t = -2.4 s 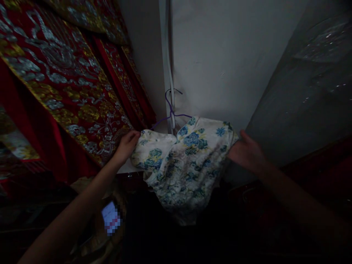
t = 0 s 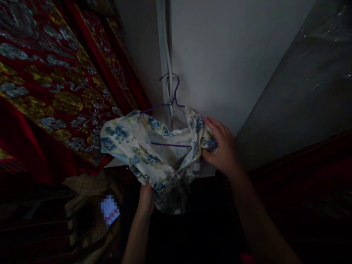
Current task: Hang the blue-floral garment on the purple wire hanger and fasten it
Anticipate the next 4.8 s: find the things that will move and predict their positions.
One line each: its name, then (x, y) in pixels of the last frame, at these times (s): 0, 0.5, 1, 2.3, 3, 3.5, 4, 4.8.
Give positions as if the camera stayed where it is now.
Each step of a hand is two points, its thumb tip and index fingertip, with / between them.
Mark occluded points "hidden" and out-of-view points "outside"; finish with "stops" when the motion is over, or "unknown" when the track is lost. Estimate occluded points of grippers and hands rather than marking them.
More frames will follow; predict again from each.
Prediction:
white garment with blue floral print: (162, 163) (163, 163) (162, 166) (171, 155) (172, 151) (173, 160) (179, 164) (183, 203)
left hand: (157, 174)/(155, 166) (168, 185)/(166, 175) unknown
right hand: (200, 147)/(201, 124) (178, 164)/(181, 169) (181, 183)/(188, 201) (180, 184)/(178, 196) (182, 123)/(182, 137) (177, 144)/(177, 154) (175, 178)/(177, 191) (182, 217)/(185, 204)

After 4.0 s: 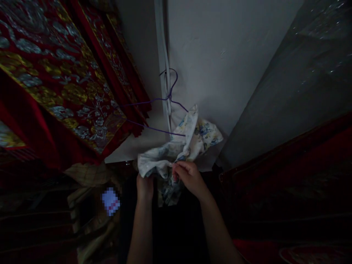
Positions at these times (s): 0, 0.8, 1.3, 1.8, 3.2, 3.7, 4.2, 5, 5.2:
white garment with blue floral print: (176, 154) (178, 185) (161, 165) (173, 160) (182, 149) (179, 151) (201, 144) (130, 197) (125, 192)
purple wire hanger: (168, 100) (168, 100) (168, 100) (185, 93) (169, 98) (171, 100) (204, 58) (144, 132) (137, 121)
left hand: (147, 166)/(148, 165) (171, 173)/(178, 161) (151, 155)/(149, 158) (140, 138)/(143, 137) (145, 140)/(144, 136) (146, 145)/(145, 141) (144, 120)/(144, 107) (117, 153)/(141, 147) unknown
right hand: (172, 165)/(174, 177) (177, 195)/(180, 186) (170, 126)/(166, 128) (198, 136)/(200, 138) unknown

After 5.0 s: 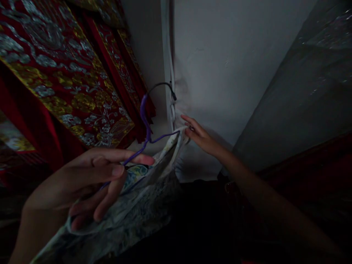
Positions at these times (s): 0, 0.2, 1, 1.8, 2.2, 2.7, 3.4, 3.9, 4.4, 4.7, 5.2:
white garment with blue floral print: (132, 209) (127, 201) (182, 153) (178, 152) (176, 153) (183, 148) (179, 155) (177, 158) (183, 144) (193, 151) (190, 150)
purple wire hanger: (149, 141) (141, 129) (175, 107) (171, 108) stops
right hand: (186, 130)/(181, 121) (194, 127)/(195, 130) (233, 120)/(229, 126) (177, 183)/(178, 182) (175, 186)/(174, 187) (182, 174)/(187, 180) (191, 161)/(186, 157) (177, 137)/(176, 139) (245, 110)/(240, 113) (293, 152)/(295, 151) (277, 125)/(276, 125)

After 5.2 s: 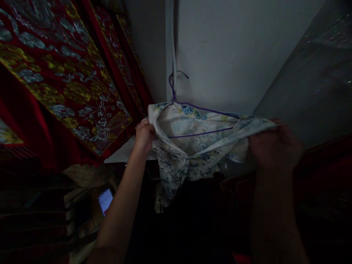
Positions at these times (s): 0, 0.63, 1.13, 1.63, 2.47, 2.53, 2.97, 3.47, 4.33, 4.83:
white garment with blue floral print: (190, 147) (160, 147) (141, 169) (160, 182) (187, 199) (189, 186) (163, 191) (181, 170) (181, 155) (186, 151)
left hand: (154, 127)/(156, 121) (140, 121)/(142, 118) (93, 139)/(101, 134) (191, 214)/(193, 210) (167, 234)/(174, 223) (163, 227)/(168, 220) (140, 207)/(152, 182) (137, 169)/(143, 167) (136, 121)/(142, 118) (143, 112)/(140, 114)
right hand: (281, 124)/(280, 123) (216, 126)/(213, 125) (180, 147)/(181, 144) (154, 168)/(146, 161) (201, 182)/(183, 166) (203, 160)/(193, 136) (181, 134)/(181, 137) (205, 140)/(205, 143) (227, 120)/(229, 121) unknown

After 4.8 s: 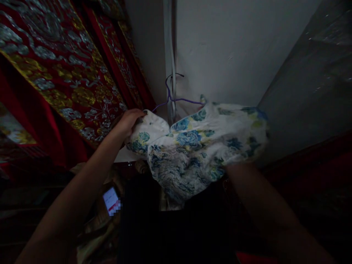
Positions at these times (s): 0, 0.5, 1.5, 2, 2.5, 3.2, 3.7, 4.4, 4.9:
white garment with blue floral print: (187, 150) (175, 151) (123, 206) (172, 144) (169, 155) (170, 154) (171, 155) (175, 152) (179, 149)
purple wire hanger: (171, 100) (169, 104) (131, 140) (192, 94) (175, 105) (181, 105) stops
left hand: (145, 113)/(142, 116) (135, 112)/(134, 118) (161, 109)/(170, 133) (143, 148)/(160, 151) unknown

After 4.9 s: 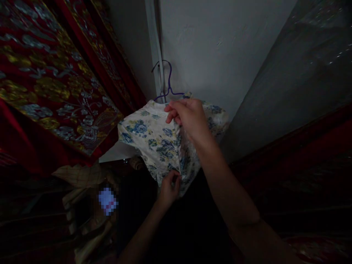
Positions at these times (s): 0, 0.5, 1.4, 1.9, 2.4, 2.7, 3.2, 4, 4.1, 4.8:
white garment with blue floral print: (171, 143) (167, 150) (178, 157) (170, 196) (172, 194) (158, 164) (173, 156) (174, 156) (178, 155) (176, 145)
purple wire hanger: (169, 93) (169, 93) (169, 93) (169, 93) (169, 93) (169, 93) (179, 89) (173, 90) (174, 89) (170, 92)
left hand: (181, 176)/(182, 178) (161, 107)/(161, 109) (152, 159)/(152, 161) (177, 185)/(184, 178) (151, 198)/(147, 208) (144, 182)/(134, 192) (143, 145)/(141, 148) (144, 122)/(150, 114) (145, 125)/(150, 122) (133, 121)/(136, 115)
right hand: (169, 103)/(166, 111) (170, 121)/(169, 129) (178, 173)/(179, 182) unknown

